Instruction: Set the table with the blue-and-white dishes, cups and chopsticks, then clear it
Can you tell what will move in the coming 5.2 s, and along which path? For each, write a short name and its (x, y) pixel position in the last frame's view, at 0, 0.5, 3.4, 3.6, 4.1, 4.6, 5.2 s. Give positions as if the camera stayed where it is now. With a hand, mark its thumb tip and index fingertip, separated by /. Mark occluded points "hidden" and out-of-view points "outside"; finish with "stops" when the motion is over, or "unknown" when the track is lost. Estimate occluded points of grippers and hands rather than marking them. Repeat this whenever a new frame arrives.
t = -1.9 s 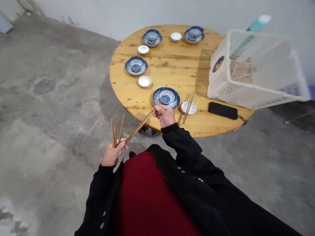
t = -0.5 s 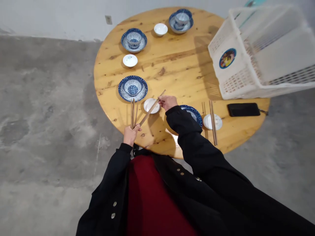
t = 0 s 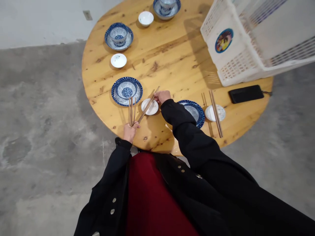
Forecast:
pair of wooden chopsticks: (148, 106) (149, 105) (148, 113) stops
pair of wooden chopsticks: (130, 115) (133, 113) (129, 121) (128, 120) (127, 119) (129, 120) (118, 117)
pair of wooden chopsticks: (133, 115) (135, 113) (129, 121) (128, 120) (127, 119) (128, 120) (121, 119)
left hand: (140, 121)/(139, 125) (141, 121)/(140, 125) (134, 125)/(133, 127) (133, 124)/(133, 129) (133, 123)/(132, 130) (132, 124)/(133, 129) (125, 128)/(131, 134)
right hand: (152, 94)/(155, 95) (153, 94)/(155, 95) (116, 128)/(113, 121) (118, 126)/(117, 121) (117, 124)/(119, 122) (115, 126)/(118, 123) (110, 113)/(121, 114)

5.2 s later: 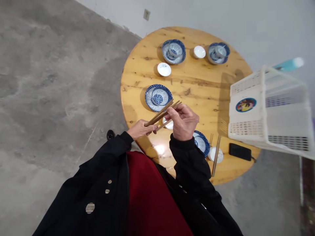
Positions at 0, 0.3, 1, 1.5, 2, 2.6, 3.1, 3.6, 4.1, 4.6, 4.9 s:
pair of wooden chopsticks: (161, 114) (157, 113) (148, 89) (107, 93) (114, 72) (124, 51) (136, 39) (133, 29) (147, 35) (154, 39) (155, 37)
pair of wooden chopsticks: (157, 116) (148, 114) (73, 95) (73, 95) (83, 74) (100, 43) (112, 22) (119, 16) (132, 27) (138, 34) (140, 31)
left hand: (160, 126)/(155, 134) (152, 122)/(155, 134) (83, 94)/(92, 101) (78, 98)/(87, 102) (89, 78)/(93, 84) (105, 47)/(105, 57) (114, 20)/(117, 38) (118, 14)/(120, 30) (129, 29)/(130, 38) (135, 37)/(132, 42) (137, 35)/(133, 41)
right hand: (167, 107)/(170, 113) (163, 103)/(165, 109) (169, 75)/(169, 86) (131, 76)/(136, 87) (130, 58)/(132, 68) (145, 42)/(145, 52) (154, 42)/(152, 50) (149, 34)/(146, 39) (160, 32)/(156, 40) (165, 31)/(162, 40) (168, 27)/(165, 36)

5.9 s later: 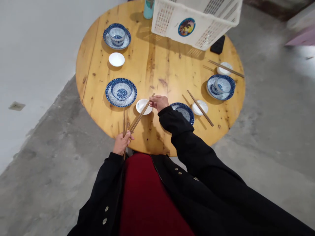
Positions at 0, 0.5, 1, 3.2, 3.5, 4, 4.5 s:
pair of wooden chopsticks: (141, 114) (143, 108) stops
pair of wooden chopsticks: (125, 131) (130, 119) (131, 119) (129, 119) (120, 121) (118, 130) (106, 148)
left hand: (133, 131)/(133, 134) (136, 123)/(135, 128) (137, 122)/(136, 128) (132, 122)/(132, 126) (125, 123)/(128, 126) (125, 131)/(130, 132) (113, 145)/(116, 144)
right hand: (147, 97)/(152, 99) (149, 94)/(153, 95) (148, 93)/(152, 94) (155, 94)/(155, 96) (156, 100)/(156, 101) (135, 125)/(135, 127) (137, 122)/(138, 125)

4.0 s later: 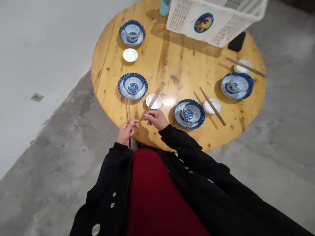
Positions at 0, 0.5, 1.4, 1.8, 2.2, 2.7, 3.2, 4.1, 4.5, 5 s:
pair of wooden chopsticks: (128, 119) (116, 136) (114, 137) (114, 135) (124, 135) (129, 111) (128, 115) (99, 130) (94, 104) (105, 75)
left hand: (135, 120)/(139, 123) (122, 134)/(125, 134) (119, 135)/(123, 135) (118, 135)/(123, 135) (132, 140)/(135, 145) (113, 123)/(114, 115) (105, 143)/(110, 140) (88, 155)/(95, 148) (83, 121)/(91, 125) (88, 86)/(93, 93)
right hand: (145, 116)/(145, 118) (147, 115)/(147, 118) (143, 111)/(143, 114) (149, 116)/(151, 121) (118, 133)/(119, 131) (125, 110)/(127, 112) (126, 111)/(128, 114) (93, 122)/(100, 123) (92, 90)/(99, 98) (106, 61)/(109, 71)

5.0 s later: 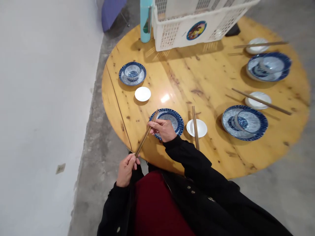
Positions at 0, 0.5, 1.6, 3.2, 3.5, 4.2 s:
pair of wooden chopsticks: (147, 134) (138, 105) (141, 90) stops
left hand: (136, 155)/(141, 156) (123, 119)/(127, 124) (130, 100)/(131, 103) (132, 102)/(133, 105) unknown
right hand: (148, 122)/(150, 127) (145, 94)/(147, 98) (149, 84)/(151, 86) (152, 86)/(152, 88) (158, 84)/(158, 85) (138, 136)/(140, 140)

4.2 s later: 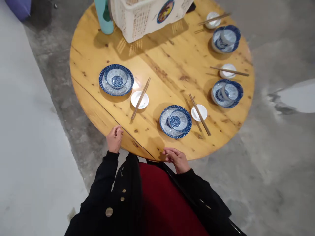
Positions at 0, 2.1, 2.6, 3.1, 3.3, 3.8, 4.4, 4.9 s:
pair of wooden chopsticks: (199, 115) (199, 115) (199, 115) (199, 115) (201, 113) (268, 107) outside (269, 79)
pair of wooden chopsticks: (140, 100) (142, 93) (180, 100) (203, 111) (207, 111) (275, 103) outside (283, 76)
left hand: (120, 129)/(122, 127) (138, 109)/(127, 106) (183, 120)/(176, 122) (216, 118)/(206, 122) (220, 116)/(210, 119) (281, 119)/(264, 126) outside/(314, 111) (302, 75)/(288, 83)

